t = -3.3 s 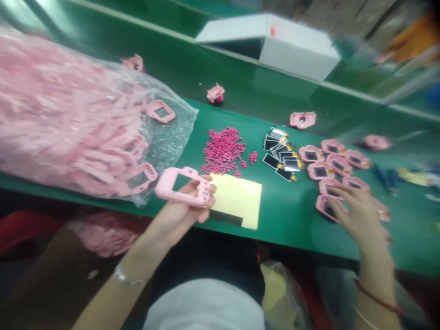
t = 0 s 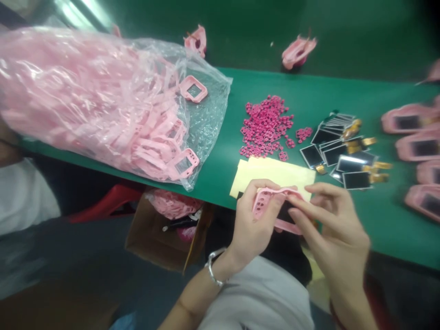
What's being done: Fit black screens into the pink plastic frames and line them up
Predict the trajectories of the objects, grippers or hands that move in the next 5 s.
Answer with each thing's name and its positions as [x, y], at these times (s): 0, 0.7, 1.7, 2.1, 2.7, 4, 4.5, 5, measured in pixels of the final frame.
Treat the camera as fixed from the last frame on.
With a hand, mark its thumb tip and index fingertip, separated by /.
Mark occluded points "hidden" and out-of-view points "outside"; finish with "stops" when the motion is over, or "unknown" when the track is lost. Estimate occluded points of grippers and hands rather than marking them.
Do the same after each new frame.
pink plastic frame: [279, 209] [260, 204] [285, 201] [279, 199] [280, 184] [288, 203] [353, 210] outside
pink plastic frame: [183, 165] [183, 165] [183, 165] [183, 165] [183, 165] [183, 165] [183, 165] [221, 173]
black screen with ribbon cable: [285, 211] [262, 204] [286, 197] [280, 198] [280, 183] [288, 203] [354, 211] outside
small magenta button piece: hidden hidden [266, 205] [258, 200] hidden hidden [333, 203] hidden
left hand: [283, 190]/[281, 190] [260, 190]/[252, 188] [254, 200]/[267, 185] [260, 195]/[262, 188] [266, 178]/[272, 172] [277, 191]/[284, 185] [240, 181]/[240, 169] [227, 161]/[224, 171]
right hand: [291, 208]/[293, 194] [290, 165]/[288, 162] [270, 203]/[270, 203] [271, 201]/[286, 185] [292, 208]/[292, 201] [297, 194]/[305, 176] [336, 204]/[338, 198] [375, 196]/[369, 178]

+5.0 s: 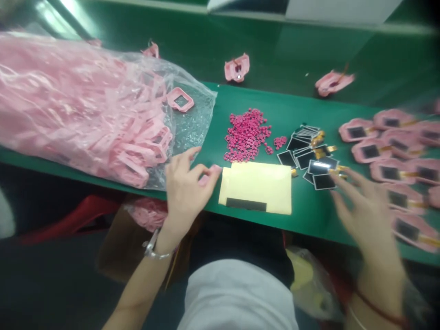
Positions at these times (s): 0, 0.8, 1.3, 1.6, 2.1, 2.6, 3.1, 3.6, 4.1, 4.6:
pink plastic frame: [206, 178] [236, 197] [265, 224] [264, 222] [262, 221] [259, 211] [255, 213] [248, 192] [246, 198] [257, 204]
black screen with ribbon cable: [324, 182] [312, 191] [286, 208] [263, 223] [260, 221] [263, 212] [257, 213] [248, 192] [247, 199] [256, 205]
left hand: [212, 166]/[209, 175] [258, 192]/[253, 188] [253, 198]/[263, 200] [253, 199]/[266, 200] [254, 197]/[265, 200] [259, 195]/[253, 198] [247, 200]/[243, 200] [241, 185]/[241, 181] [249, 189]/[241, 187] [248, 189]/[255, 189]
right hand: [339, 194]/[334, 180] [314, 196]/[313, 190] unknown

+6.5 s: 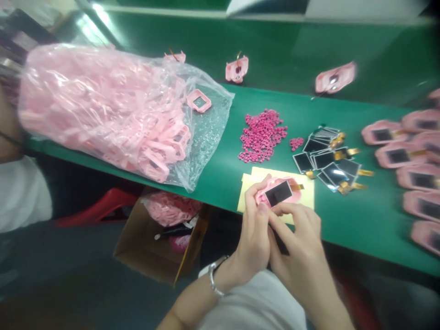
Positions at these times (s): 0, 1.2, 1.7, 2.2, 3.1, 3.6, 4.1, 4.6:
pink plastic frame: [199, 102] hidden [211, 184] stops
pink plastic frame: hidden hidden hidden [229, 155] [240, 171] [263, 189] [287, 204] [253, 193]
pink plastic frame: hidden hidden hidden [218, 144] [226, 156] [229, 163] stops
black screen with ribbon cable: hidden [333, 178] [333, 178] [333, 178] [312, 193] [310, 194] [333, 199] [325, 202]

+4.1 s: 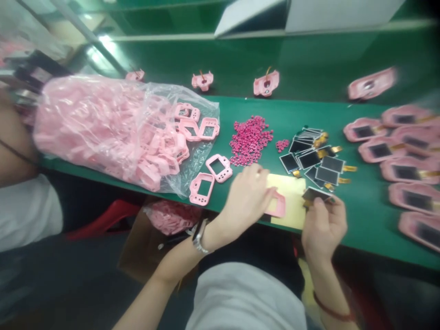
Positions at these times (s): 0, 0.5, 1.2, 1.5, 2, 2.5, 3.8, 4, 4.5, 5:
pink plastic frame: [274, 204] [238, 195] [269, 226] [264, 223] [262, 220] [256, 218] [268, 206] [267, 209] [267, 208] [260, 205]
black screen with ribbon cable: [317, 195] [309, 199] [280, 223] [265, 224] [265, 226] [260, 220] [268, 205] [269, 208] [268, 208] [263, 206]
left hand: [270, 190]/[266, 182] [260, 193]/[257, 191] [256, 204]/[265, 209] [253, 202]/[267, 205] [265, 205]/[264, 207] [251, 206]/[252, 206] [260, 194]/[268, 191] [260, 198]/[267, 193] [260, 199]/[268, 192] [266, 202]/[256, 194]
right hand: [315, 198]/[318, 197] [301, 201]/[309, 201] [288, 227]/[291, 222] [275, 226]/[271, 224] [267, 219]/[270, 216] [263, 211]/[257, 203] [278, 209]/[278, 213] [277, 211]/[276, 216] [276, 210]/[276, 215] [288, 167]/[290, 155]

